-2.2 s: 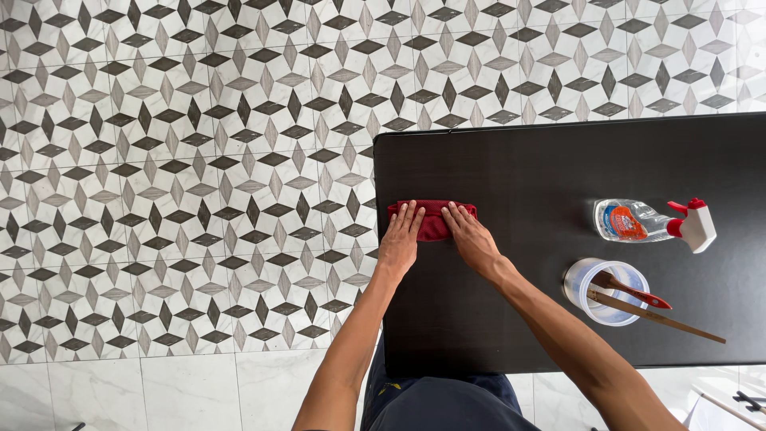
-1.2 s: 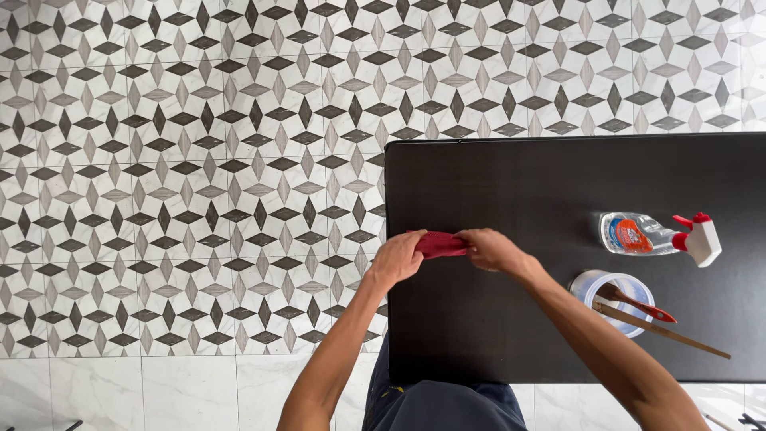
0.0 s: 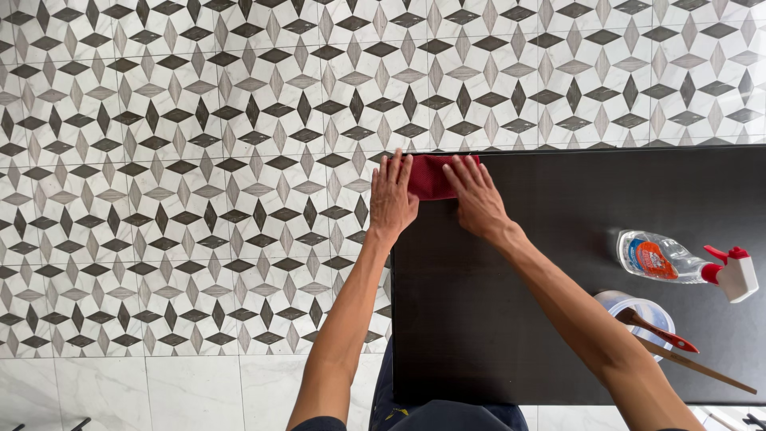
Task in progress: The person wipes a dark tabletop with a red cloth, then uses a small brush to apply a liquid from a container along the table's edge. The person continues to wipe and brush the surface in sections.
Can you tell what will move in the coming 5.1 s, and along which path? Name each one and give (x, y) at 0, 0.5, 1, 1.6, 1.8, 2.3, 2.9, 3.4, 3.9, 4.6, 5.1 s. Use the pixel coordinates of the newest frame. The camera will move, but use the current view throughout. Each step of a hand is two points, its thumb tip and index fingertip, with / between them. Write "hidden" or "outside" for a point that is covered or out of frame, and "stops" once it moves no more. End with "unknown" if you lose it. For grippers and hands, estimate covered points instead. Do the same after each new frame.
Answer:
red cloth: (433, 176) (429, 173) (428, 180) (425, 202) (425, 209) (428, 228) (429, 247) (430, 254) (431, 264) (467, 316) (514, 352)
left hand: (410, 194)/(408, 153) (394, 187)/(416, 156) (391, 195)/(414, 165) (392, 213)/(412, 183) (391, 220)/(412, 190) (395, 236)/(414, 206) (400, 251)/(415, 223) (400, 257)/(415, 228) (403, 258)/(410, 235) (430, 278)/(422, 263) (472, 303)/(460, 283)
right hand: (465, 205)/(450, 166) (455, 187)/(441, 155) (450, 193)/(438, 163) (447, 213)/(437, 183) (449, 219)/(437, 190) (450, 234)/(438, 205) (450, 246)/(439, 221) (450, 249)/(438, 225) (456, 253)/(438, 238) (474, 296)/(471, 270) (519, 317)/(504, 297)

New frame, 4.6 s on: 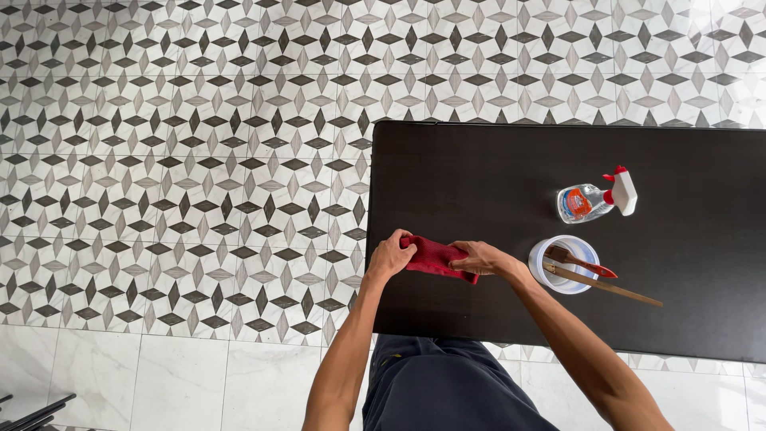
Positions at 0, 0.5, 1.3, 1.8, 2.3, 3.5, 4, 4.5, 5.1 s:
red cloth: (438, 259) (481, 298) (557, 315) (565, 319) stops
long thin wooden brush: (603, 285) (603, 285) (603, 285) (603, 285) (600, 278) (587, 290) (603, 286) (623, 286) (470, 235)
left hand: (413, 246)/(408, 237) (450, 275)/(442, 261) (378, 280)/(373, 268) (369, 289)/(363, 277) (376, 290)/(367, 274) (387, 290)/(382, 276) stops
right hand: (451, 265)/(451, 248) (494, 295)/(482, 279) (570, 305)/(571, 295) (605, 275)/(611, 267) (591, 269)/(590, 267) (570, 275)/(570, 271) (592, 271)/(593, 271) (622, 267)/(617, 264) (467, 232)/(466, 229)

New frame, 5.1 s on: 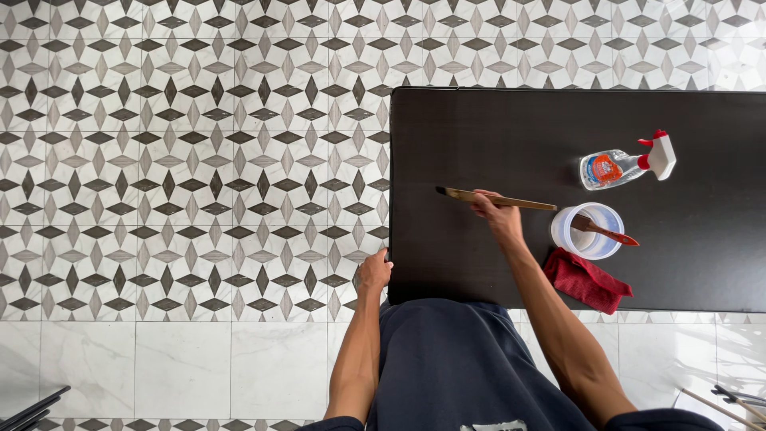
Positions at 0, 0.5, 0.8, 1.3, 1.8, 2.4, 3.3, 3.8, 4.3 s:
long thin wooden brush: (497, 199) (446, 195) (441, 194) (438, 193) (444, 193) (454, 194) (459, 194) (462, 195) (465, 194)
right hand: (479, 196)/(475, 192) (431, 193)/(428, 191) (426, 192)/(424, 190) (424, 192)/(425, 190) (431, 191)/(432, 189) (442, 192)/(441, 190) (446, 191)/(445, 190) (449, 192)/(448, 191) (453, 192)/(452, 191)

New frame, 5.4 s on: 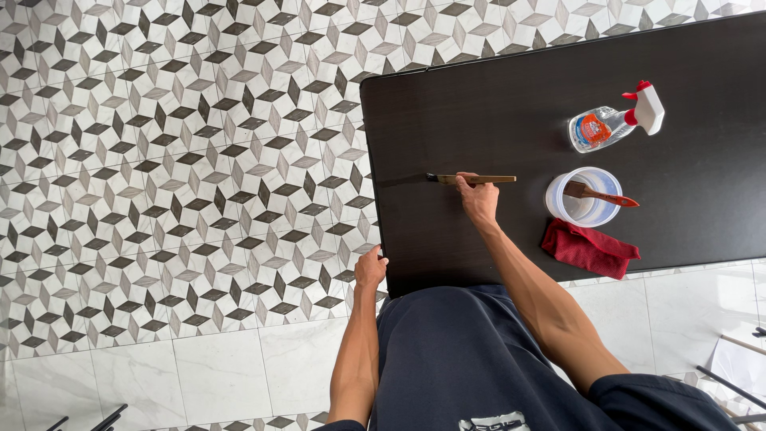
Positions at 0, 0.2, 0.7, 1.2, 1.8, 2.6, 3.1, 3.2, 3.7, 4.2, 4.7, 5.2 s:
long thin wooden brush: (472, 178) (474, 179) (483, 179) (490, 179) (500, 177) (519, 177) (529, 174) (532, 173) (538, 171) (518, 195) (516, 203) (515, 210)
right hand: (458, 176)/(457, 175) (461, 176)/(460, 175) (469, 176)/(468, 174) (477, 176)/(476, 174) (487, 174)/(486, 172) (507, 174)/(506, 172) (516, 172)/(515, 171) (518, 171)/(517, 170) (522, 171)/(520, 166) (509, 191)/(503, 181) (512, 201)/(502, 188) (512, 209)/(502, 196)

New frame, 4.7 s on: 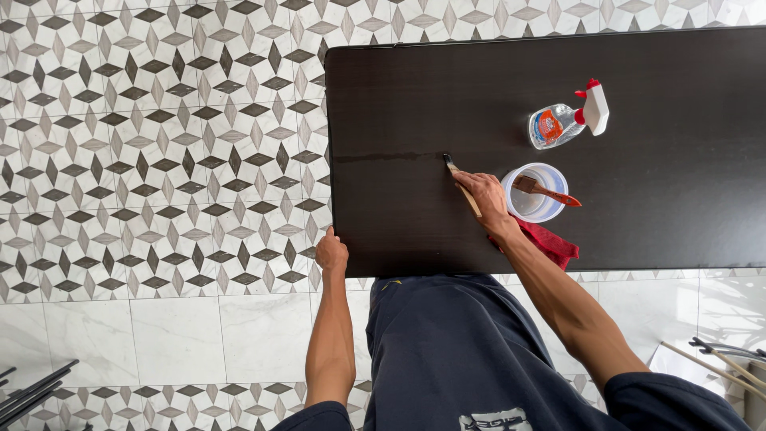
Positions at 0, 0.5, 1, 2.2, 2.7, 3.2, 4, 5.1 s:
long thin wooden brush: (464, 189) (463, 196) (463, 201) (465, 216) (467, 222) (469, 230) (474, 243) (476, 263)
right hand: (460, 187)/(453, 173) (460, 195)/(452, 181) (467, 205)/(453, 186) (461, 214)/(455, 203) (465, 222)/(458, 211) (466, 230)/(459, 219) (468, 241)/(463, 230) (469, 260)/(463, 251)

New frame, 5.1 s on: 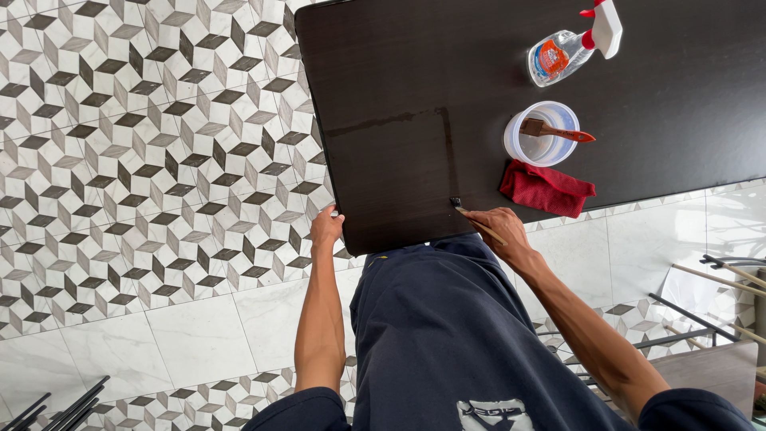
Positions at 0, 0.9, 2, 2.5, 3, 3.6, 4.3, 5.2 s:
long thin wooden brush: (480, 224) (482, 236) (487, 231) (472, 198) (375, 147) (348, 152) (351, 162) (358, 184)
right hand: (473, 222)/(466, 213) (473, 236)/(468, 229) (475, 239)/(473, 232) (457, 202)/(456, 196) (364, 150)/(362, 140) (364, 160)/(335, 139) (364, 169)/(341, 155) (368, 188)/(347, 176)

